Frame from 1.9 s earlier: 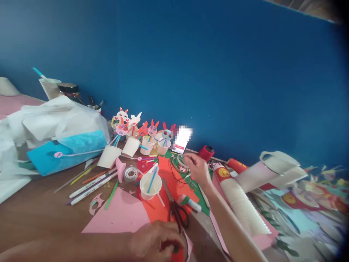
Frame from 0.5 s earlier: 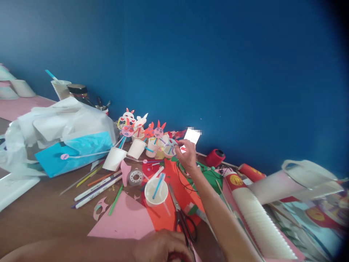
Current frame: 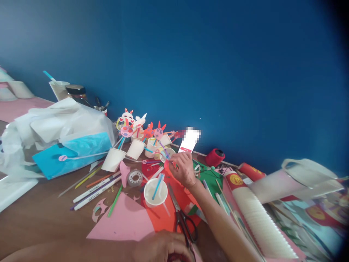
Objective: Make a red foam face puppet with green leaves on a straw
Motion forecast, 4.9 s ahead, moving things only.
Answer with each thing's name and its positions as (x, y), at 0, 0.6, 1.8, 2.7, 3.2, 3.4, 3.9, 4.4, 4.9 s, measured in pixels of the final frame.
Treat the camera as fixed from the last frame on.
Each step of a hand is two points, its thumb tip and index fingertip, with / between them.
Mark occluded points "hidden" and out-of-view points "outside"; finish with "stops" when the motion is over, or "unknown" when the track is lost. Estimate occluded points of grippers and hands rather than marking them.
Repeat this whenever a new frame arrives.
grey red-eared face puppet on a straw in a cup: (166, 154) (165, 159) (165, 157) (173, 142) stops
red foam face with green eyes: hidden hidden hidden hidden (183, 258) (180, 241) (182, 237) (178, 224) (178, 219)
left hand: (181, 261)/outside outside outside outside (179, 256)/(198, 254) (175, 238)/(189, 228) (180, 229)/(184, 213) (182, 229)/(178, 231) (180, 227)/(177, 230)
right hand: (170, 162)/(169, 162) (166, 170)/(164, 169) (167, 165)/(166, 165) (179, 138)/(180, 137) (191, 170)/(188, 165) (194, 210)/(189, 210) (189, 224)/(187, 230) (187, 213)/(185, 216) (190, 215)/(191, 220)

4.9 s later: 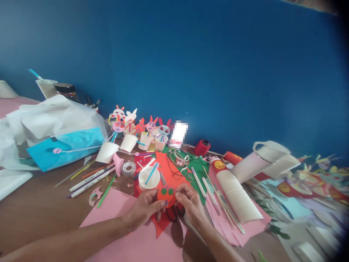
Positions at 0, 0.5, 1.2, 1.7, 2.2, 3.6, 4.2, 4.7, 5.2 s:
red foam face with green eyes: (166, 196) (165, 204) (160, 206) (160, 208) (158, 207) (156, 210) (156, 209) (155, 208) (156, 218)
green foam leaf: hidden hidden hidden (182, 192) (176, 189) (160, 200) (159, 199) (159, 199) (159, 205)
white glue stick: (187, 194) (187, 194) (187, 194) (187, 194) hidden hidden (185, 194) (188, 189) (169, 193)
left hand: (167, 201)/(165, 205) (165, 204)/(165, 208) (163, 203)/(163, 206) (164, 205)/(166, 199) (166, 208)/(164, 207) (165, 204)/(163, 210) (163, 203)/(161, 209) (163, 203)/(161, 208) (163, 208)/(166, 210)
right hand: (176, 192)/(177, 196) (174, 209)/(175, 209) (192, 183)/(191, 186) (187, 188)/(185, 190) (177, 194)/(181, 193) (178, 192)/(175, 192) (183, 195)/(186, 195) (187, 189)/(184, 189) (170, 199)/(166, 187)

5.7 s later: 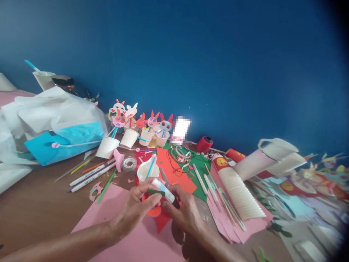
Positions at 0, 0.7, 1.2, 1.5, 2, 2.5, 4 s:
red foam face with green eyes: (154, 209) (168, 197) (179, 212) (189, 226) (172, 215) hidden (170, 180)
green foam leaf: (156, 193) (172, 184) hidden hidden hidden hidden (171, 171)
white glue stick: (163, 190) (177, 181) (196, 204) (206, 221) (187, 211) (183, 201) (175, 172)
white paper cup with a blue straw: (148, 174) (148, 174) (148, 174) (148, 174) (161, 151) (158, 151) (155, 150)
left hand: (161, 195)/(163, 200) (176, 188)/(179, 190) (196, 214)/(204, 218) (208, 238)/(218, 247) (190, 226)/(195, 227) (182, 217)/(186, 221) (175, 172)/(175, 178)
right hand: (164, 203)/(167, 199) (188, 189)/(183, 195) (183, 175)/(183, 166) (155, 187)/(162, 154) (163, 158)/(168, 140) (160, 156)/(162, 140) (184, 176)/(181, 186)

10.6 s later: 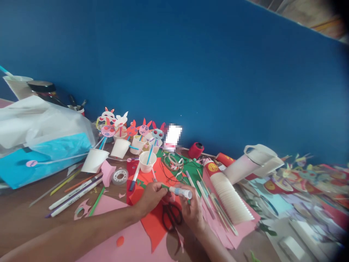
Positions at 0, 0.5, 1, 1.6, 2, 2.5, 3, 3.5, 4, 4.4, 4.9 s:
green foam leaf: (165, 187) (165, 187) (165, 188) (165, 187) (165, 187) (165, 187) (166, 188) (166, 193) (170, 193) (169, 193) (169, 190)
white glue stick: hidden (181, 192) (181, 192) (181, 191) (181, 191) (181, 191) (182, 191) (192, 179) (176, 184) (176, 184) (174, 182)
left hand: (168, 189)/(171, 196) (168, 189)/(171, 196) (168, 189)/(171, 196) (167, 188)/(170, 194) (167, 189)/(171, 195) (168, 189)/(172, 196) (168, 189)/(171, 195) (169, 186)/(168, 191) (171, 198)/(171, 200) (170, 198)/(171, 200) (173, 194)/(175, 194)

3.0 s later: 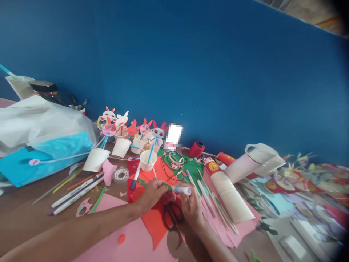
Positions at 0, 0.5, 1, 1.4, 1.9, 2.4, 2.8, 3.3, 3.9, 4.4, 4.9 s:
white glue stick: (182, 190) (192, 178) (176, 183) (176, 182) (174, 181) (168, 179) stops
left hand: (169, 187)/(172, 193) (170, 185)/(168, 190) (171, 197)/(171, 199) (171, 196)/(171, 198) (174, 192)/(175, 193) (174, 190)/(177, 190) (173, 190)/(177, 188) stops
right hand: (184, 191)/(182, 186) (198, 178)/(196, 176) (182, 188)/(182, 186) (182, 188)/(181, 186) (179, 188)/(181, 186) (178, 189)/(175, 198) (179, 189)/(174, 190) (178, 191)/(173, 191) (177, 191)/(173, 191) (176, 192)/(176, 189) (178, 190)/(175, 188)

